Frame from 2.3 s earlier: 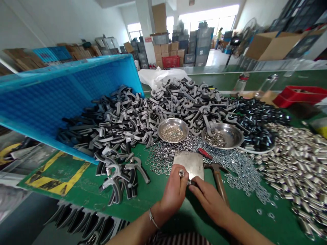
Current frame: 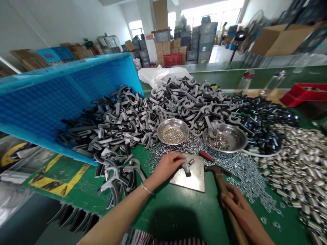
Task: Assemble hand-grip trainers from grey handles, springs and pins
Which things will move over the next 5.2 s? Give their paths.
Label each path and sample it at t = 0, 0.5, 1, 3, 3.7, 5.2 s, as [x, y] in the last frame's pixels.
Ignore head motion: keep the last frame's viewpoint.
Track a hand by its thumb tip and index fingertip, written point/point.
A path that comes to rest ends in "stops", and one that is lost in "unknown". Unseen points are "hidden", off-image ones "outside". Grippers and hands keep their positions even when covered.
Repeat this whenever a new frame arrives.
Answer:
wooden-handled claw hammer: [225, 195] [224, 196] [224, 196] [223, 183] stops
short grey grip handle with metal spring sleeve: [186, 169] [186, 169] [186, 169] [210, 190] [182, 211] [196, 219]
hooked grey grip handle: hidden hidden hidden [178, 104] [171, 175] [195, 206]
left hand: [183, 161]/[186, 160] [186, 159]/[185, 159] [188, 160]/[184, 162] [177, 107]/[181, 105] [169, 172]/[174, 171] [200, 244]/[195, 200]
right hand: [223, 193]/[220, 186] [221, 193]/[220, 187] [222, 191]/[218, 187] [210, 173]/[201, 185] [181, 204]/[176, 195] [190, 214]/[183, 206]

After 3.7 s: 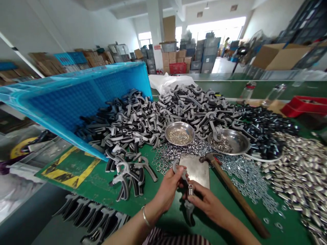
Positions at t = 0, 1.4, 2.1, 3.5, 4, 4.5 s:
wooden-handled claw hammer: [230, 187] [230, 187] [230, 187] [230, 187] [222, 166] [211, 169]
short grey grip handle with metal spring sleeve: [190, 206] [203, 214] [188, 180] stops
hooked grey grip handle: [179, 173] [202, 203] [197, 174] [197, 171] [199, 173] [197, 174]
left hand: [180, 167]/[183, 168] [210, 230]/[203, 195] [221, 144]/[219, 146] [189, 163]/[189, 166] [194, 164]/[192, 165] [194, 174]/[188, 154]
right hand: [191, 196]/[185, 190] [200, 205]/[192, 200] [227, 146]/[226, 147] [200, 162]/[201, 163] [218, 168]/[217, 168] [212, 174]/[213, 178]

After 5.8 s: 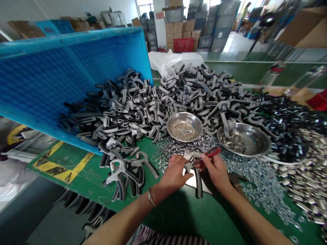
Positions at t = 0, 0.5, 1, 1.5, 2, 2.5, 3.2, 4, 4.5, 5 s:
red-handled hand tool: [211, 154] [202, 151] [233, 163] hidden hidden hidden [229, 168] stops
short grey grip handle with metal spring sleeve: [188, 168] [188, 168] [194, 178] stops
hooked grey grip handle: [198, 180] [198, 180] [207, 178] [207, 178] [207, 178] [207, 179] [207, 183] stops
left hand: [191, 174]/[190, 164] [193, 174]/[190, 164] [191, 170]/[191, 167] [179, 129]/[179, 131] [180, 128]/[179, 129] [199, 169]/[196, 169] [191, 167]/[197, 162] unknown
right hand: [202, 155]/[203, 156] [195, 154]/[195, 158] [237, 164]/[244, 164] [189, 134]/[190, 135] [186, 134]/[187, 132] [191, 132]/[191, 132] [203, 173]/[200, 172] [216, 185]/[200, 172] [207, 175]/[201, 174] [206, 159]/[205, 162]

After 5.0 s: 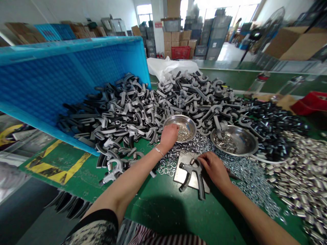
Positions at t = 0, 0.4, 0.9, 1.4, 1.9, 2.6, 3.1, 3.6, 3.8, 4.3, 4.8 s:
wooden-handled claw hammer: [232, 177] [232, 177] [232, 177] [232, 177] [232, 177] [244, 206] [221, 170] [212, 171] [217, 181] [225, 199] [225, 194]
short grey grip handle with metal spring sleeve: [188, 176] [188, 176] [191, 184] [192, 188] [191, 190] [192, 183] [190, 182] stops
hooked grey grip handle: [200, 178] [200, 179] [203, 181] [205, 184] [205, 186] [205, 178] [201, 177] [201, 180] stops
left hand: [179, 130]/[178, 130] [191, 165]/[190, 166] [194, 171]/[191, 171] [192, 175]/[191, 176] [191, 184]/[196, 176] [189, 177]/[196, 170] [186, 174]/[194, 169] [188, 174]/[193, 170] [187, 174]/[190, 169] [187, 178]/[193, 171] [189, 172]/[192, 171]
right hand: [200, 158]/[200, 161] [196, 156]/[197, 159] [197, 163]/[193, 162] [195, 162]/[195, 164] [196, 169]/[191, 165] [238, 207]/[242, 206] [215, 169]/[213, 169] [212, 171]/[210, 172] [219, 182]/[217, 185] [225, 199]/[227, 212] [223, 194]/[222, 198]

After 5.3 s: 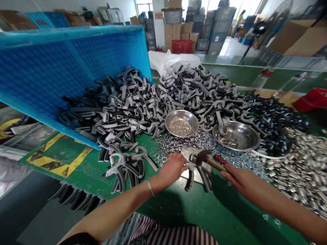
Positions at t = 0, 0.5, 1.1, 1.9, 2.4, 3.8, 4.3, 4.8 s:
wooden-handled claw hammer: [222, 170] [238, 187] [241, 189] stops
red-handled hand tool: [220, 160] [220, 160] [222, 157] [216, 156] [205, 157] [230, 159] stops
short grey grip handle with metal spring sleeve: [191, 174] [191, 175] [191, 173] [191, 171] [191, 171] [164, 173] [177, 176] [195, 165]
hooked grey grip handle: [203, 174] [203, 177] [204, 177] [203, 179] [202, 179] [176, 172] [188, 179] [206, 169]
left hand: [189, 167]/[187, 165] [189, 169]/[189, 166] [196, 174]/[191, 164] [196, 175]/[191, 164] [196, 175]/[191, 164] [165, 165]/[163, 163] [180, 169]/[177, 167] [210, 187]/[209, 183]
right hand: [220, 172]/[220, 174] [238, 184]/[234, 195] [222, 156]/[228, 157] [209, 155]/[209, 156] [200, 158]/[202, 159] [201, 171]/[201, 173] [199, 164]/[198, 167] [217, 178]/[215, 185]

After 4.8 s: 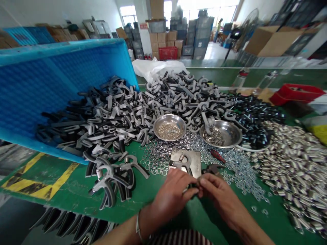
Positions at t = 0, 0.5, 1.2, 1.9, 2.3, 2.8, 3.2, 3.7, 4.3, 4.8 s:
wooden-handled claw hammer: [221, 178] [221, 178] [221, 178] [221, 178] [221, 178] [221, 178] [221, 178] [220, 185] [226, 188] [197, 173]
short grey grip handle with metal spring sleeve: [178, 167] [176, 173] [174, 176] [174, 175] [174, 175] [174, 179] [176, 171] [175, 178] stops
hooked grey grip handle: [189, 170] [188, 173] [187, 173] [186, 174] [185, 174] [186, 178] stops
left hand: [193, 188]/[192, 184] [175, 176]/[177, 178] [178, 165]/[177, 164] [173, 171]/[181, 163] [174, 171]/[180, 164] [176, 175]/[181, 166] [178, 175]/[182, 166] [177, 174]/[181, 166] [176, 171]/[182, 166] [174, 167]/[177, 165]
right hand: [198, 178]/[197, 185] [195, 187]/[192, 189] [194, 174]/[193, 176] [182, 165]/[180, 166] [183, 168]/[179, 165] [195, 175]/[181, 167] [196, 175]/[183, 167] [213, 178]/[207, 171] [227, 196]/[224, 185] [205, 181]/[198, 172]

